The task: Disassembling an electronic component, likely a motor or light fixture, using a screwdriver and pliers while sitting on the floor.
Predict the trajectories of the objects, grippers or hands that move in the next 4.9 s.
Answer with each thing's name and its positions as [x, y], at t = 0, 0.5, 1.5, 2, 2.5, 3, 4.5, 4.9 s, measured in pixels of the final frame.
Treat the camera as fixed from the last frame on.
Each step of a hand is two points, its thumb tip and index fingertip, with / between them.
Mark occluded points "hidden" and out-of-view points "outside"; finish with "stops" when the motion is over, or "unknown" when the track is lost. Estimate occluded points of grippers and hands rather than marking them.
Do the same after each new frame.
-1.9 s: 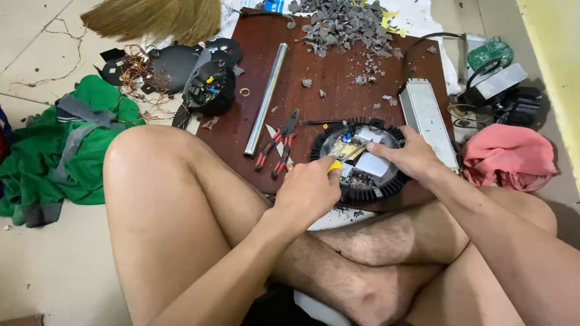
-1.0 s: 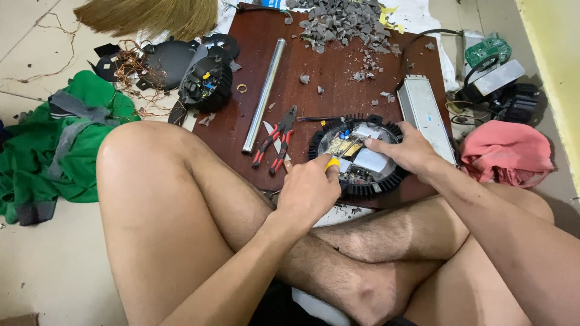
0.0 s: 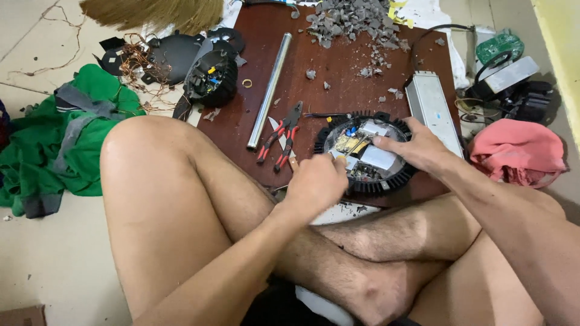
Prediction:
left hand: [341, 159]/[334, 169] [339, 181]/[330, 168] [343, 156]/[344, 164] [343, 175]/[332, 165] [338, 171]/[333, 153] [344, 147]/[343, 163] [336, 163]/[319, 157] [328, 166]/[319, 161]
right hand: [371, 139]/[397, 125] [372, 142]/[397, 126] [372, 141]/[399, 126] [373, 141]/[400, 126] [374, 142]/[403, 127] [381, 138]/[413, 130] stops

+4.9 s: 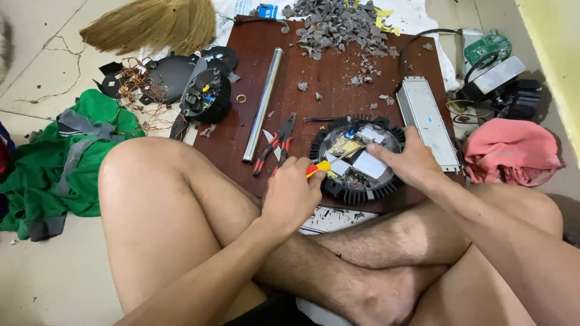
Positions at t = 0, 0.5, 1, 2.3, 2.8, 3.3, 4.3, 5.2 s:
yellow and red screwdriver: [321, 168] [321, 163] [321, 164] [334, 168] [333, 162] [335, 175] [326, 169] [335, 166]
left hand: [321, 174]/[312, 170] [318, 168]/[312, 168] [318, 168]/[313, 169] [335, 182]/[323, 172] [338, 174]/[324, 161] [338, 161]/[341, 175] [339, 168]/[330, 180] [339, 178]/[324, 167]

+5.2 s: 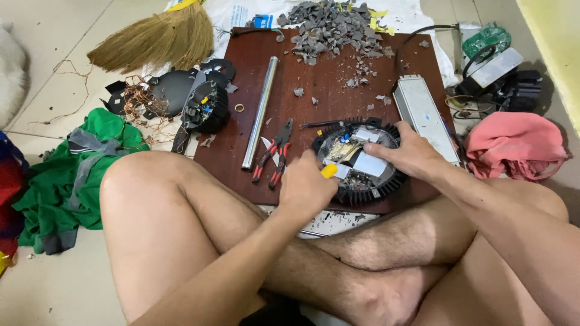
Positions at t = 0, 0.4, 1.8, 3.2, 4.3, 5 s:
left hand: [334, 182]/[319, 171] [328, 174]/[343, 182] [333, 174]/[322, 174] [330, 172]/[326, 201] [328, 170]/[321, 190] [334, 171]/[332, 191]

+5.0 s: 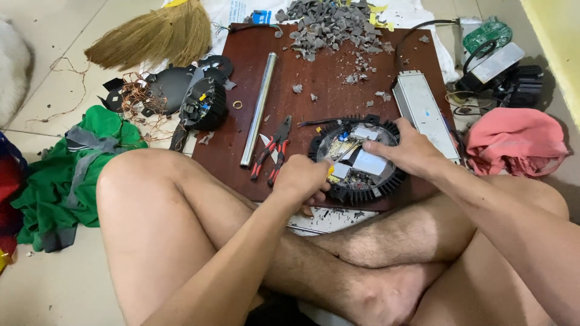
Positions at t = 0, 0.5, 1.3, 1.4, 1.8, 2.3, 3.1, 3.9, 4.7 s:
round black finned housing with circuitry: [358, 159] [357, 171] [362, 174] [362, 174] [362, 174] [362, 174] [355, 175] [360, 163] [362, 150]
yellow and red screwdriver: [330, 169] [275, 187] [275, 187] [275, 187] [275, 187] [275, 187] [275, 187] [279, 170] [261, 150]
left hand: [332, 167]/[331, 188] [321, 161]/[315, 152] [360, 150]/[360, 156] [361, 150]/[359, 156] [359, 154]/[359, 157] [363, 153]/[360, 158] [232, 115]/[237, 124] [279, 183]/[264, 172] [300, 226]/[295, 220]
right hand: [362, 145]/[391, 127] [359, 156]/[390, 139] [370, 160]/[397, 143] [369, 160]/[397, 143] [370, 160]/[397, 141] [369, 160]/[397, 142] [379, 146]/[391, 141] [383, 135]/[398, 133] [379, 154]/[416, 141]

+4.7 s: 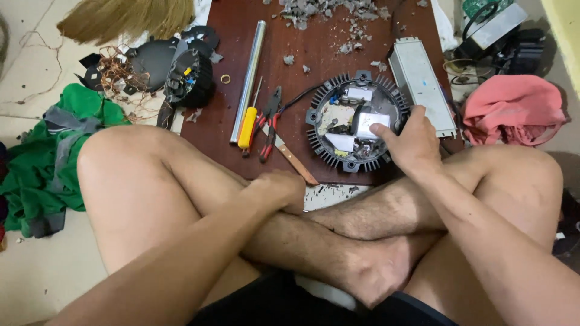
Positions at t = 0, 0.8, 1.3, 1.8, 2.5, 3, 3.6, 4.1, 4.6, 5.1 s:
round black finned housing with circuitry: [356, 122] [359, 122] [371, 133] [364, 134] [368, 130] [371, 131] [369, 127] [371, 139] [368, 138] [367, 136]
long blue-handled screwdriver: hidden hidden [316, 117] [308, 114] [297, 110] [300, 108] [301, 117] [299, 117] [297, 117] [316, 142]
left hand: [294, 202]/[289, 196] [318, 165]/[323, 165] [296, 126]/[292, 130] [319, 104]/[318, 111] [284, 107]/[290, 109] [287, 103]/[299, 106] [279, 116]/[303, 118] [337, 141]/[331, 140] [286, 107]/[295, 114] [306, 144]/[312, 141]
right hand: [374, 125]/[412, 112] [383, 122]/[404, 120] [393, 120]/[417, 117] [396, 94]/[403, 104] [386, 90]/[396, 103] [390, 89]/[403, 104] [384, 86]/[400, 97] [382, 99]/[398, 102] [384, 99]/[397, 104] [386, 96]/[399, 106]

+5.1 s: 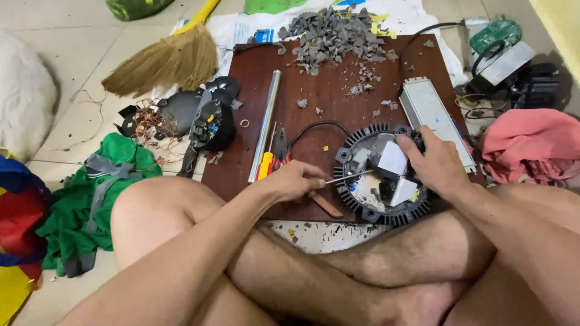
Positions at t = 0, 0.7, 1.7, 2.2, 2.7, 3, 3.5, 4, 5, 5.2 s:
long blue-handled screwdriver: [333, 181] [305, 152] [342, 142] [337, 141] [346, 164] [322, 162] [336, 149] [317, 165] [328, 178] [328, 178]
small silver-white metal plate: [361, 158] [366, 161] [363, 155] [357, 171] [345, 199] [336, 202] [359, 170] [368, 171] [381, 191] [381, 189]
left hand: [323, 184]/[330, 181] [295, 167]/[300, 168] [372, 168]/[364, 173] [349, 174]/[351, 170] [340, 187]/[348, 180] [338, 187]/[336, 187] [327, 173]/[338, 178] [314, 188]/[317, 167] [282, 170]/[281, 167] [314, 187]/[312, 188]
right hand: [401, 136]/[415, 143] [347, 172]/[363, 144] [374, 147]/[379, 135] [359, 164]/[363, 157] [358, 171]/[358, 182] [349, 176]/[352, 183] [376, 164]/[376, 149] [379, 174]/[383, 163] [392, 185]/[385, 190] [396, 186]/[392, 187]

